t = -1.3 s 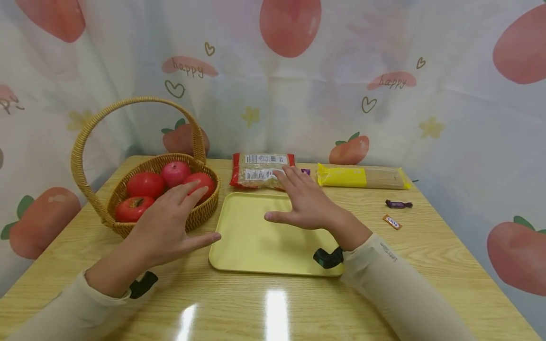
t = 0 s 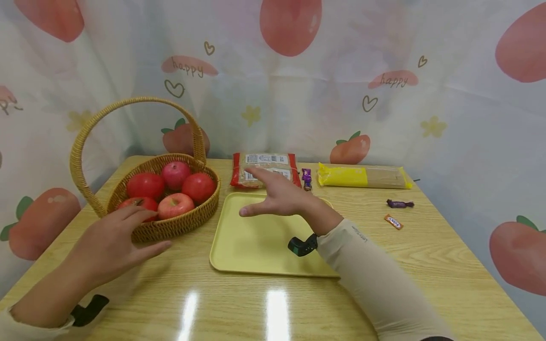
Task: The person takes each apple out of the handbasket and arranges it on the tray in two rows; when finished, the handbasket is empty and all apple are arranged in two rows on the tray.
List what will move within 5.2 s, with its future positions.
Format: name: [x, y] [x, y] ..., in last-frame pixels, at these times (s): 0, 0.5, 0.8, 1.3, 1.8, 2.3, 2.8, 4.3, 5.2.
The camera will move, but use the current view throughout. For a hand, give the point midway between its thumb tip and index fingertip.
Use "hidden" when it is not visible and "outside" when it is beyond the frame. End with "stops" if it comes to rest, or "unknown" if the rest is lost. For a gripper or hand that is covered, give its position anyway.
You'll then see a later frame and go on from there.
right hand: [242, 188] [230, 187] [223, 187] [211, 185] [200, 183] [193, 181] [190, 184] [190, 183] [194, 177]

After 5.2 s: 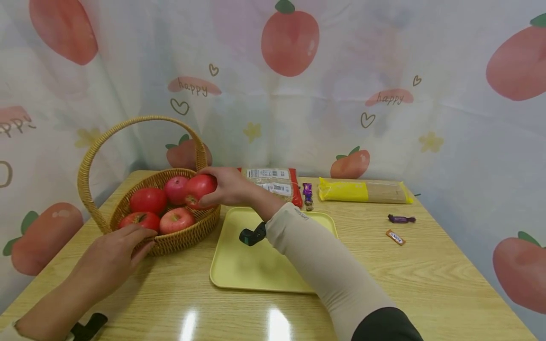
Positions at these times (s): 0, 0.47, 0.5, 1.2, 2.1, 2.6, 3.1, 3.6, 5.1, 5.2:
deep red apple: [200, 191] [212, 190] [214, 190] [237, 193] [238, 209] [238, 211] [238, 210] [245, 212] [242, 217] [242, 217]
right hand: [196, 190] [209, 189] [210, 188] [235, 189] [236, 206] [235, 208] [234, 206] [237, 202] [206, 201] [202, 203]

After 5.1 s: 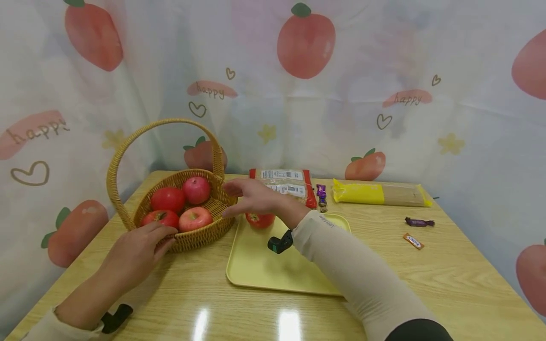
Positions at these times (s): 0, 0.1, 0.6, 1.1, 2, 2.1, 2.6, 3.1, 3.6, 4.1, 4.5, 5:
pale red-yellow apple: [195, 220] [195, 220] [195, 220] [195, 220] [193, 220] [193, 219] [193, 218] [194, 216] [197, 212] [203, 208] [208, 205] [217, 204]
right hand: [222, 201] [219, 203] [204, 208] [198, 210] [192, 216] [192, 216] [192, 217] [193, 215] [195, 211] [200, 205] [207, 203] [217, 200]

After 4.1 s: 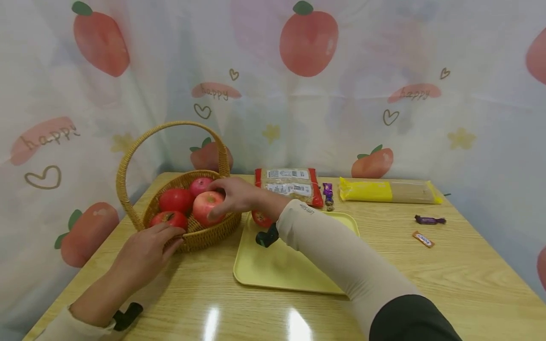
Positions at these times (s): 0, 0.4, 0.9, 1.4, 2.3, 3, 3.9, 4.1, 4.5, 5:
pale red-yellow apple: [209, 208] [214, 205] [223, 204] [237, 203] [261, 202] [284, 201] [297, 208] [299, 210] [298, 214] [296, 215]
right hand: [206, 206] [213, 203] [223, 200] [237, 200] [261, 200] [284, 200] [298, 206] [299, 208] [299, 212] [296, 211]

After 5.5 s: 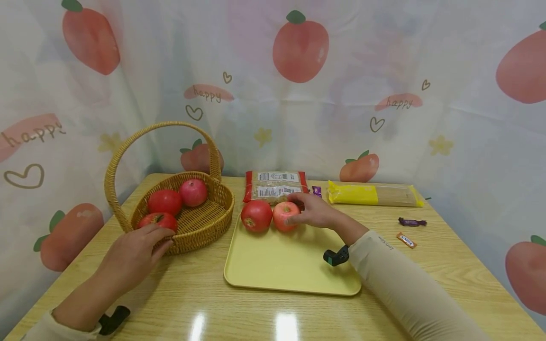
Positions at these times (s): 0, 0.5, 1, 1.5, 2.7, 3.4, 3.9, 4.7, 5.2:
right hand: [286, 211] [282, 205] [274, 201] [254, 197] [215, 189] [193, 182] [187, 180] [181, 181] [192, 190]

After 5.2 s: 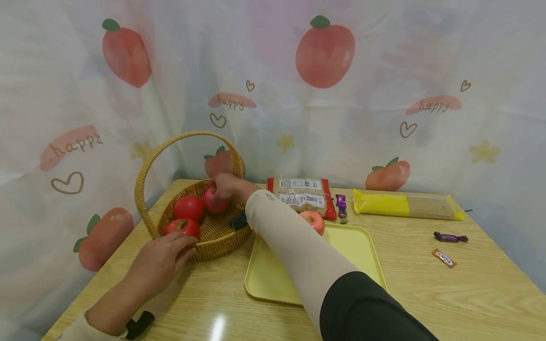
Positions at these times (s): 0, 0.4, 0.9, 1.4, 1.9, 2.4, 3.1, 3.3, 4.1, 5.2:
pink apple: [217, 200] [217, 203] [218, 206] [218, 204] [218, 200] [220, 198] [226, 198] [231, 200] [249, 214] [264, 256]
right hand: [215, 196] [213, 203] [217, 207] [217, 205] [217, 201] [218, 197] [224, 196] [229, 197] [248, 210] [262, 256]

